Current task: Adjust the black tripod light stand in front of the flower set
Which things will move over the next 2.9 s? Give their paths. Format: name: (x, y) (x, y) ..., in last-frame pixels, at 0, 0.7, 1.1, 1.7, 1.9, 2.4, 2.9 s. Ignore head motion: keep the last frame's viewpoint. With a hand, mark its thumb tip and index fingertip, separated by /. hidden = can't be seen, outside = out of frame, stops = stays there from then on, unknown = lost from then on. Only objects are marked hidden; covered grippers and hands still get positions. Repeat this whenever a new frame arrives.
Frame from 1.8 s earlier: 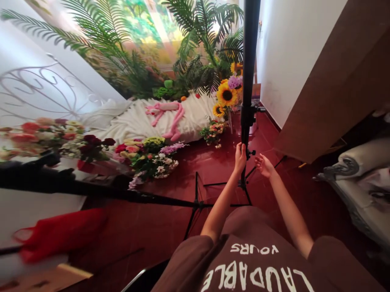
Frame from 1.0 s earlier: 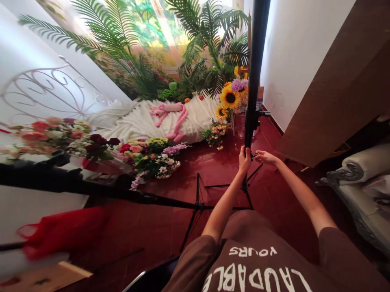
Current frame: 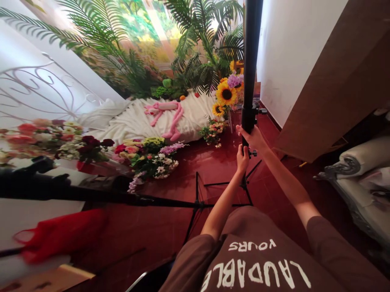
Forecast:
black tripod light stand: (248, 122) (248, 134) (247, 132) (247, 133) (247, 133) (247, 133) (251, 145)
left hand: (246, 146)/(248, 147) (249, 157)/(245, 150) (249, 156)/(246, 152) (249, 156)/(246, 151) (249, 156)/(246, 151) (250, 156)/(247, 152) (185, 166)/(186, 164)
right hand: (238, 127)/(239, 132) (240, 152)/(243, 151) (254, 162)/(251, 153) (256, 152)/(251, 148) (255, 149)/(252, 146) (255, 150)/(253, 150) (223, 176)/(222, 176)

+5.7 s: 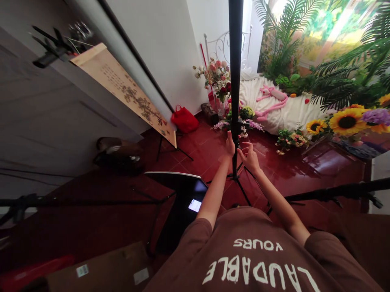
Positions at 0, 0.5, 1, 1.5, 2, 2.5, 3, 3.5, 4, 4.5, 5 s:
black tripod light stand: (332, 193) (332, 193) (332, 193) (332, 193) (356, 179) (356, 180) (358, 180) (377, 181) (389, 181) outside (334, 193)
right hand: (238, 150)/(243, 144) (242, 147)/(242, 147) (248, 155)/(247, 152) (286, 184)/(286, 182) (347, 207)/(348, 218) (338, 207)/(341, 208) (351, 205)/(340, 210) (354, 206)/(335, 205) (346, 200)/(340, 212) (339, 207)/(348, 209) (283, 181)/(287, 182)

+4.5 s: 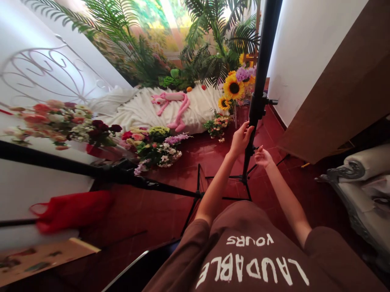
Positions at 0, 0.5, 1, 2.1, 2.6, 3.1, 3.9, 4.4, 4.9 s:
black tripod light stand: (254, 120) (226, 159) (226, 159) (226, 159) (226, 159) (226, 159) (226, 159) (226, 159) (253, 117)
black tripod light stand: (116, 176) (116, 176) (113, 171) (83, 165) (82, 164) (95, 163) (110, 176) stops
left hand: (253, 127)/(255, 125) (119, 187)/(126, 179) (117, 185)/(128, 180) (54, 177)/(92, 170) (40, 177)/(86, 168) unknown
right hand: (259, 150)/(261, 148) (219, 169)/(221, 167) (143, 184)/(155, 188) (141, 194)/(157, 186) (146, 184)/(150, 191) (147, 189)/(152, 185) (208, 163)/(207, 161) (258, 151)/(260, 154) (258, 146)/(259, 150)

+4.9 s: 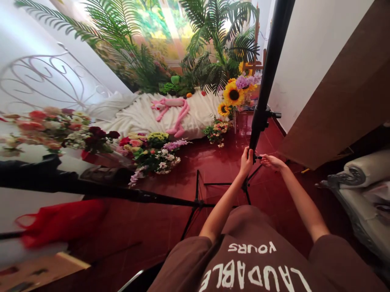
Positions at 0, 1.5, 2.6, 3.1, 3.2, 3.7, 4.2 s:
black tripod light stand: (257, 130) (257, 140) (255, 142) (255, 141) (255, 140) (242, 163) (242, 163)
left hand: (252, 149)/(255, 152) (252, 158)/(251, 153) (251, 158)/(250, 152) (252, 159)/(251, 152) (250, 159)/(249, 154) (162, 181)/(170, 176) (107, 213)/(115, 202)
right hand: (260, 156)/(261, 159) (246, 141)/(253, 136) (261, 154)/(261, 154) (260, 155)/(261, 156) (258, 159)/(258, 160) (223, 180)/(221, 181) (161, 199)/(157, 210)

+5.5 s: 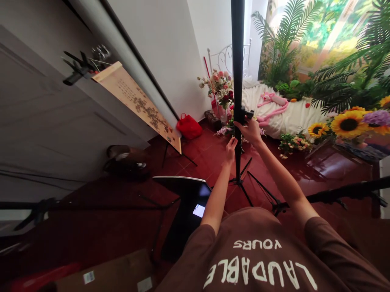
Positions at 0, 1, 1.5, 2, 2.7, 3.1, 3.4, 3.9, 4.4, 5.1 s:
black tripod light stand: (338, 193) (338, 193) (338, 193) (338, 193) (338, 193) (380, 186) (375, 186) outside outside (382, 181)
black tripod light stand: (238, 126) (237, 134) stops
left hand: (236, 139)/(239, 138) (231, 138)/(237, 140) (230, 139)/(237, 138) (247, 170)/(251, 170) (336, 194)/(336, 190) (340, 196)/(339, 193) (342, 196)/(339, 193) (376, 187)/(373, 186) (386, 185)/(383, 185) (383, 186)/(380, 188)
right hand: (233, 122)/(237, 118) (242, 148)/(244, 145) (241, 152)/(239, 149) (255, 168)/(256, 166) (345, 212)/(342, 219) (346, 206)/(345, 208) (345, 206)/(344, 208) (343, 206)/(344, 206) (350, 202)/(348, 202) (344, 204)/(346, 199)

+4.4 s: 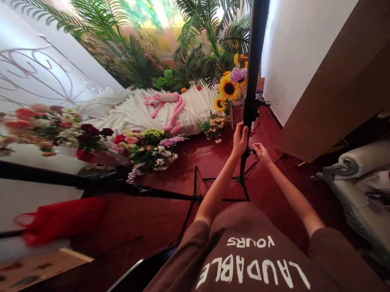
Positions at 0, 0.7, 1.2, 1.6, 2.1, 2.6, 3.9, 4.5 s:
black tripod light stand: (249, 120) (247, 122) (238, 153) stops
black tripod light stand: (110, 185) (110, 185) (110, 185) (110, 185) (110, 185) (93, 181) (50, 179) (46, 180)
left hand: (246, 127)/(249, 126) (246, 128)/(250, 128) (247, 136)/(246, 130) (183, 151)/(188, 149) (99, 205)/(114, 198) (106, 197)/(109, 189) (35, 191)/(71, 178) (26, 193)/(66, 181)
right hand: (252, 146)/(253, 147) (254, 148)/(252, 144) (255, 152)/(255, 152) (210, 165)/(211, 165) (159, 192)/(155, 194) (128, 191)/(144, 194) (141, 198)/(145, 192) (139, 190)/(141, 188)

